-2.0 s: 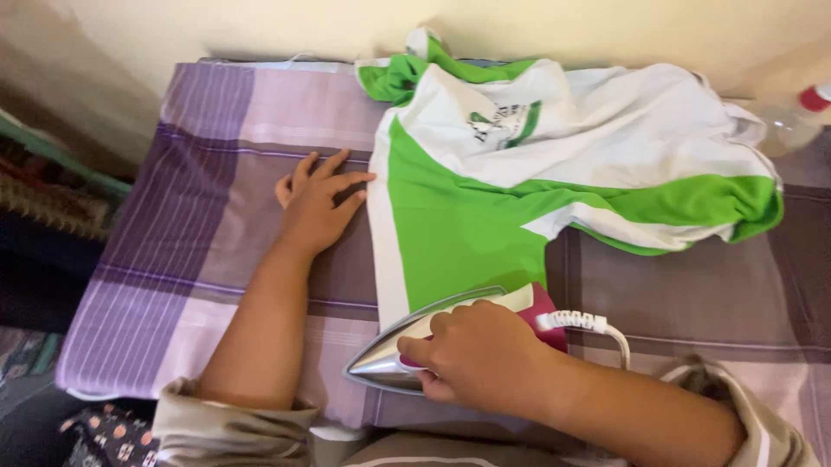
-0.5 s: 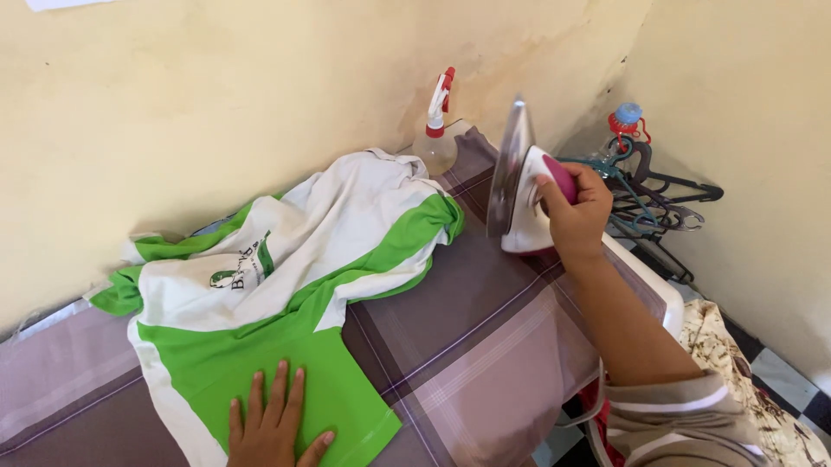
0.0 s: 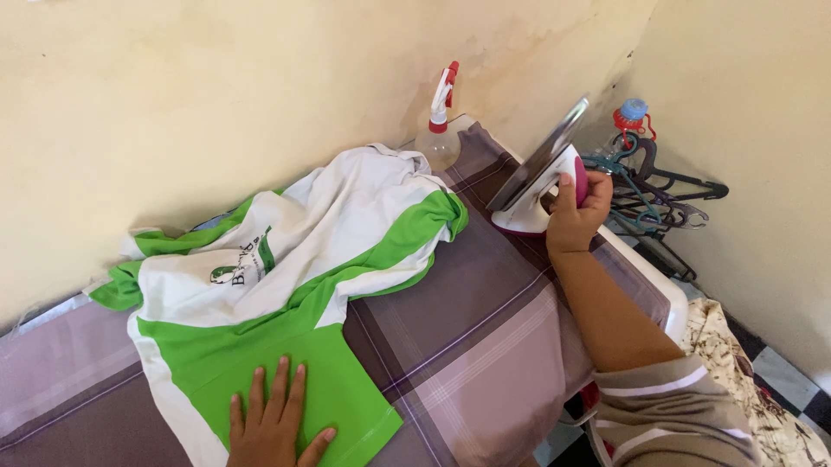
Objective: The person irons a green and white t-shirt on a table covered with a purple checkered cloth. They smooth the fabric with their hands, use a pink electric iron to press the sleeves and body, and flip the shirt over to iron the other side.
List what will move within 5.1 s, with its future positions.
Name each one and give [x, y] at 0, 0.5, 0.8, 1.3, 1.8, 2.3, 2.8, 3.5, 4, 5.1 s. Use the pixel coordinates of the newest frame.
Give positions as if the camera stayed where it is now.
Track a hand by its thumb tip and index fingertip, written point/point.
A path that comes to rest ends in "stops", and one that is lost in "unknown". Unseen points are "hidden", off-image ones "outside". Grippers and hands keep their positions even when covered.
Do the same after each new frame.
green and white t-shirt: [286, 296] [286, 296] [286, 296] [284, 307] [294, 306] [276, 319] [314, 341] [305, 326] [327, 320] [302, 323]
pink and white electric iron: [545, 179] [523, 202] stops
left hand: [336, 431]/[301, 366] [202, 391]/[176, 362] [176, 366]/[136, 359] [207, 427]/[168, 448] [182, 441]/[188, 440] outside outside [59, 342]/[74, 346] [120, 304]/[107, 283] [58, 460]/outside
right hand: [568, 175]/[577, 180] [558, 223]/[589, 205] [339, 405]/[335, 394] [405, 306]/[412, 295] [451, 233]/[438, 219] [481, 229]/[454, 216] [579, 264]/[563, 272] [397, 185]/[403, 159] [384, 194]/[377, 170] [331, 452]/[328, 406]

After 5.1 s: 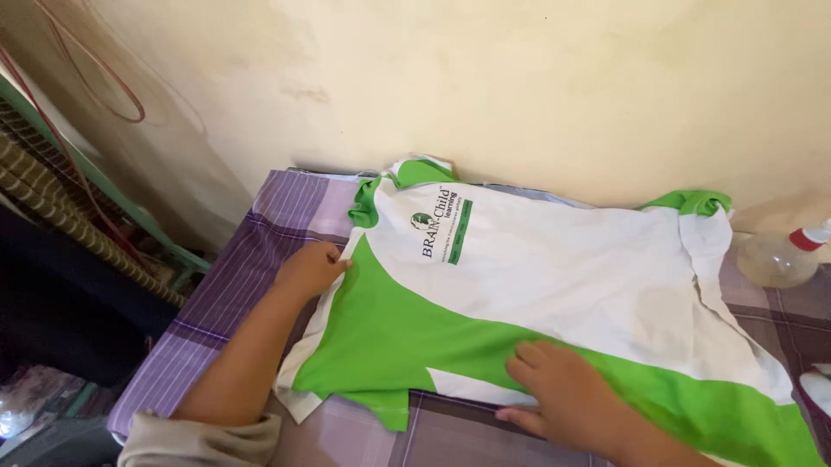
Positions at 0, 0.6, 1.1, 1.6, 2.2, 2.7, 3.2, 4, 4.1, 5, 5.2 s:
green and white t-shirt: [526, 305] [519, 301] [515, 285] [528, 293] [512, 321] [501, 324] [518, 330] [529, 304] [528, 311] [511, 326] [510, 327]
left hand: [351, 260]/[337, 270] [329, 313]/[326, 272] [321, 349]/[342, 325] [283, 357]/[308, 334] [313, 407]/[333, 382] [405, 197]/[396, 166] [379, 170]/[364, 169] [359, 148]/[347, 144] [356, 144]/[347, 140] [357, 185]/[337, 162] [356, 178]/[349, 161]
right hand: [496, 415]/[519, 382] [685, 442]/[682, 413] [757, 431]/[747, 390] outside outside [650, 236]/[636, 215] [661, 259]/[669, 243] [702, 216]/[775, 209] [713, 236]/[741, 241] [699, 250]/[731, 219] [677, 269]/[706, 229]

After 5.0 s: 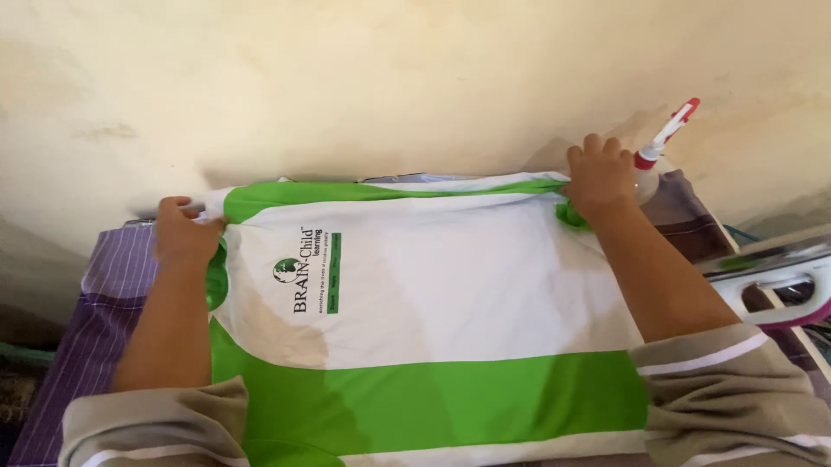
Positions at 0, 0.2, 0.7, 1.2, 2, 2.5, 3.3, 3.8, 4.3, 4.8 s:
green and white t-shirt: [428, 318] [426, 321] [414, 294] [447, 304] [439, 296] [444, 301] [455, 318] [455, 318] [414, 336] [395, 344]
left hand: [224, 223]/[189, 205] [217, 218]/[201, 201] [495, 319]/[502, 303] [612, 383]/[598, 320] [567, 316]/[561, 288] [615, 382]/[619, 353] [582, 434]/[603, 403] [306, 348]/[292, 303] [219, 331]/[211, 347] [224, 319]/[209, 341]
right hand: [565, 192]/[581, 158] [552, 216]/[564, 174] [585, 282]/[597, 258] [642, 346]/[689, 348] [628, 279]/[619, 265] [578, 251]/[583, 241] [566, 307]/[571, 265] [553, 338]/[551, 283] [520, 378]/[509, 318] outside/[221, 448]

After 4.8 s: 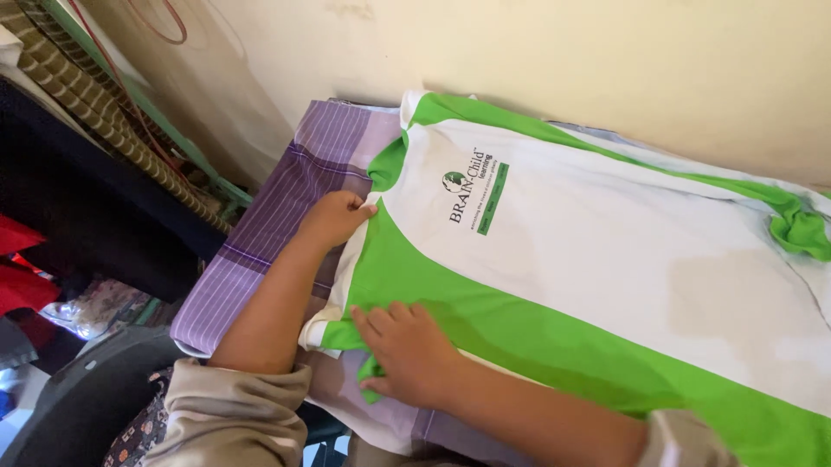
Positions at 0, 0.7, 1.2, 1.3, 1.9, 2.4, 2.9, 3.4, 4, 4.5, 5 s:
green and white t-shirt: [584, 279] [585, 275] [598, 281] [602, 280] [616, 292] [638, 277] [599, 273] [578, 281] [571, 273] [562, 270] [555, 268]
pink and white electric iron: outside outside outside outside outside outside outside [786, 341] [789, 385] [781, 416] [794, 446]
left hand: [375, 206]/[357, 220] [382, 183]/[376, 186] [378, 184]/[361, 189] [385, 197]/[366, 218] [360, 202]/[347, 208] [359, 201]/[343, 213] [360, 208]/[351, 217] [351, 218]/[343, 224] [340, 214]/[335, 219] unknown
right hand: [359, 389]/[350, 309] [359, 378]/[342, 360] [393, 376]/[388, 315] [445, 361]/[438, 294] [763, 367]/[812, 326] outside outside [768, 331]/[797, 307] [768, 385]/[788, 368] [735, 416]/[775, 414] [744, 449]/[801, 459]

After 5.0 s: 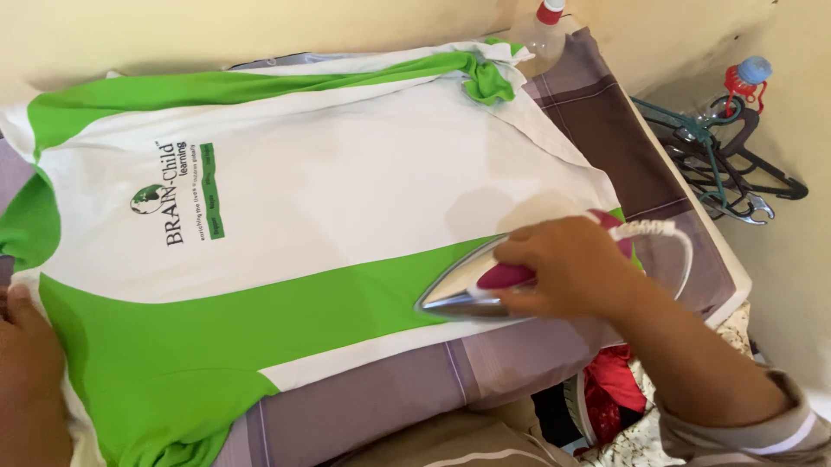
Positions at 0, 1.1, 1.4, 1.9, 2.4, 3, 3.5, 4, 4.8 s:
green and white t-shirt: [305, 227] [353, 209] [352, 204] [331, 195] [332, 204] [335, 206] [336, 209] [324, 211] [323, 212]
pink and white electric iron: [517, 272] [401, 283] [331, 261] [266, 256] [179, 262] [141, 272] [141, 264] [137, 285] [122, 311]
left hand: [15, 286]/[21, 294] [33, 287]/[28, 305] [29, 284]/[31, 301] [27, 286]/[32, 296] [28, 288]/[37, 291] [13, 289]/[30, 288] [15, 294]/[10, 296] [22, 352]/[27, 363] [66, 388]/[36, 384]
right hand: [494, 295]/[525, 278] [401, 286]/[418, 265] [317, 245]/[358, 239] [247, 259]/[275, 225] [118, 266]/[150, 237] [77, 281]/[112, 248] [73, 267]/[101, 241] [63, 298]/[92, 264] [50, 328]/[65, 293]

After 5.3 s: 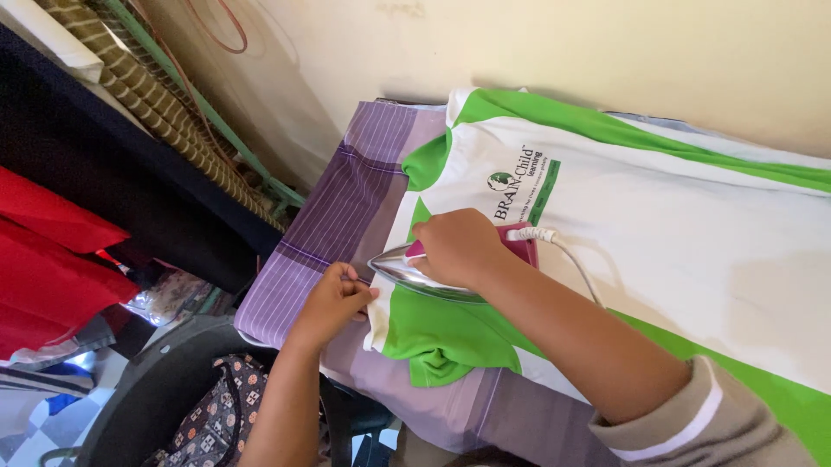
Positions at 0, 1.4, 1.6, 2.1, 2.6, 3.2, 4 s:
green and white t-shirt: [617, 259] [636, 270] [638, 267] [638, 270] [642, 275] [648, 274] [650, 275]
pink and white electric iron: [452, 266] [492, 269] [495, 261] [514, 275] [509, 259] [540, 307] [574, 324]
left hand: [373, 292]/[359, 277] [416, 198]/[400, 206] [412, 196]/[399, 204] [416, 200]/[400, 206] [413, 198]/[400, 204] [422, 206]/[400, 220] [413, 207]/[398, 217]
right hand: [419, 262]/[423, 241] [453, 259]/[468, 246] [457, 239]/[473, 232] [478, 259]/[495, 249] [473, 241]/[491, 233] [504, 296]/[522, 282] [540, 311]/[557, 297]

